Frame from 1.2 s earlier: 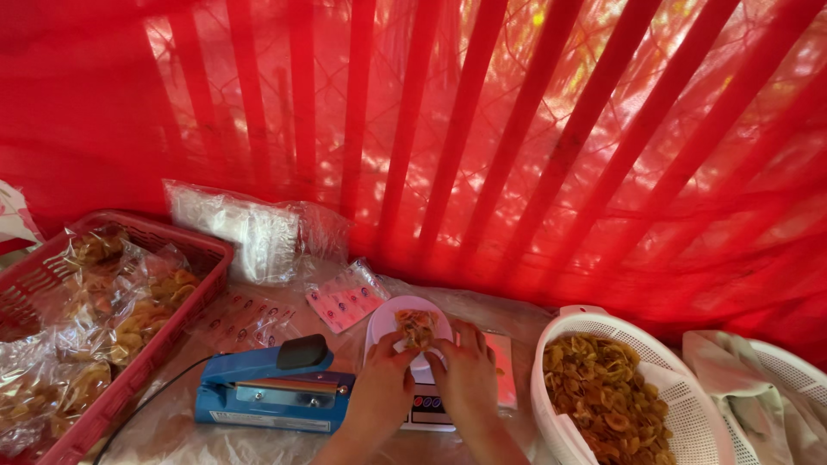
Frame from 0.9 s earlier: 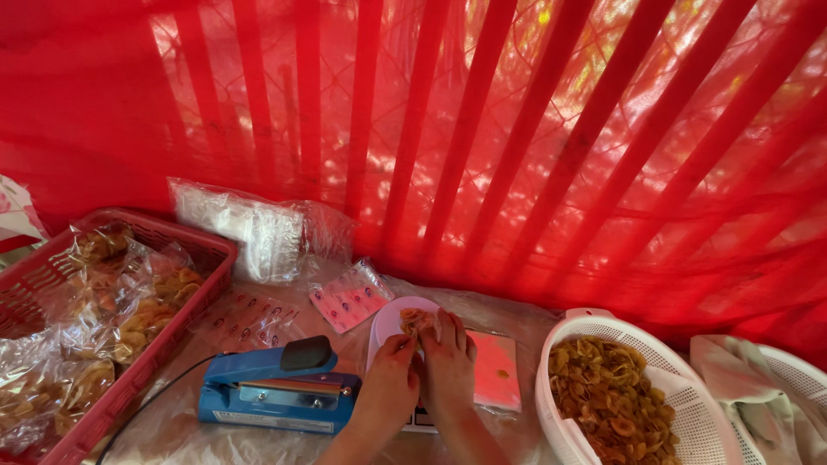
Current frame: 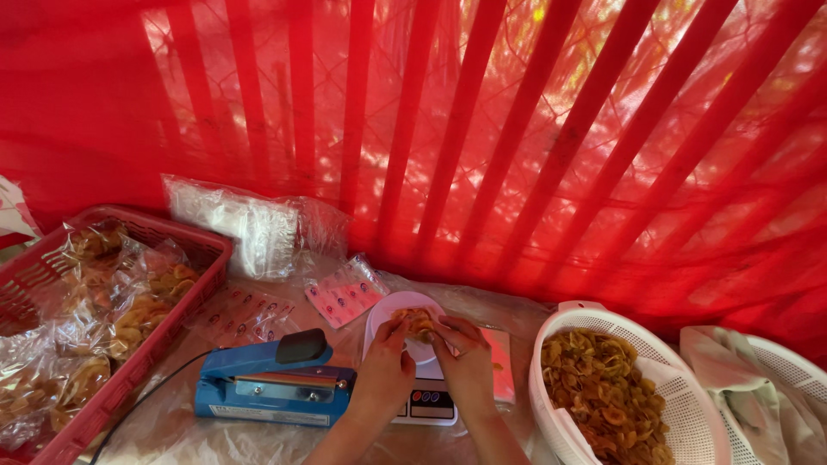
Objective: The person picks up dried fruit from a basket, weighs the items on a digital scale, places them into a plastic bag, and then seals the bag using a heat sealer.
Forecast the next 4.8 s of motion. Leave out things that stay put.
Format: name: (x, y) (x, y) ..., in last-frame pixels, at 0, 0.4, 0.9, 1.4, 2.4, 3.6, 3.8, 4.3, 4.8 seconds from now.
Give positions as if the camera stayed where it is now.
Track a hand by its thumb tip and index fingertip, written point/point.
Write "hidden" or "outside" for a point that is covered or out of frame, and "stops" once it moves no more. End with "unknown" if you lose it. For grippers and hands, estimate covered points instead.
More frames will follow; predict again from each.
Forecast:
left hand: (402, 358)/(406, 322) (397, 354)/(403, 320) (397, 370)/(412, 341) (387, 375)/(408, 352) (392, 399)/(413, 367) (399, 375)/(406, 334) (401, 377)/(409, 335) (399, 374)/(407, 335) (391, 385)/(409, 345)
right hand: (432, 339)/(432, 326) (437, 330)/(437, 318) (601, 374)/(619, 361) (556, 392)/(565, 394) (429, 357)/(430, 352) (424, 337)/(425, 327) (426, 344)/(426, 333) (423, 336)/(422, 326) (577, 362)/(580, 352)

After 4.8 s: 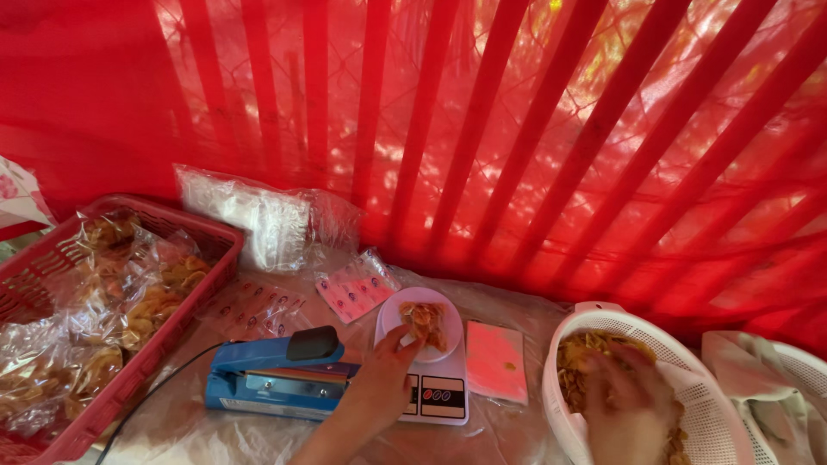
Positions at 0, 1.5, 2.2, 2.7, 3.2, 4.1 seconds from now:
small clear plastic bag of dried fruit: (423, 324) (458, 358) (466, 362) (450, 366) (444, 383) (461, 383)
left hand: (401, 380)/(420, 340) (429, 363)/(431, 347) (455, 348)/(453, 338) (443, 336)/(436, 306) (430, 351)/(444, 359) (443, 393)/(446, 372)
right hand: (593, 363)/(596, 353) (495, 371)/(485, 358) (496, 350)/(497, 340) (482, 359)/(478, 355) (471, 364)/(462, 356) (498, 357)/(486, 354)

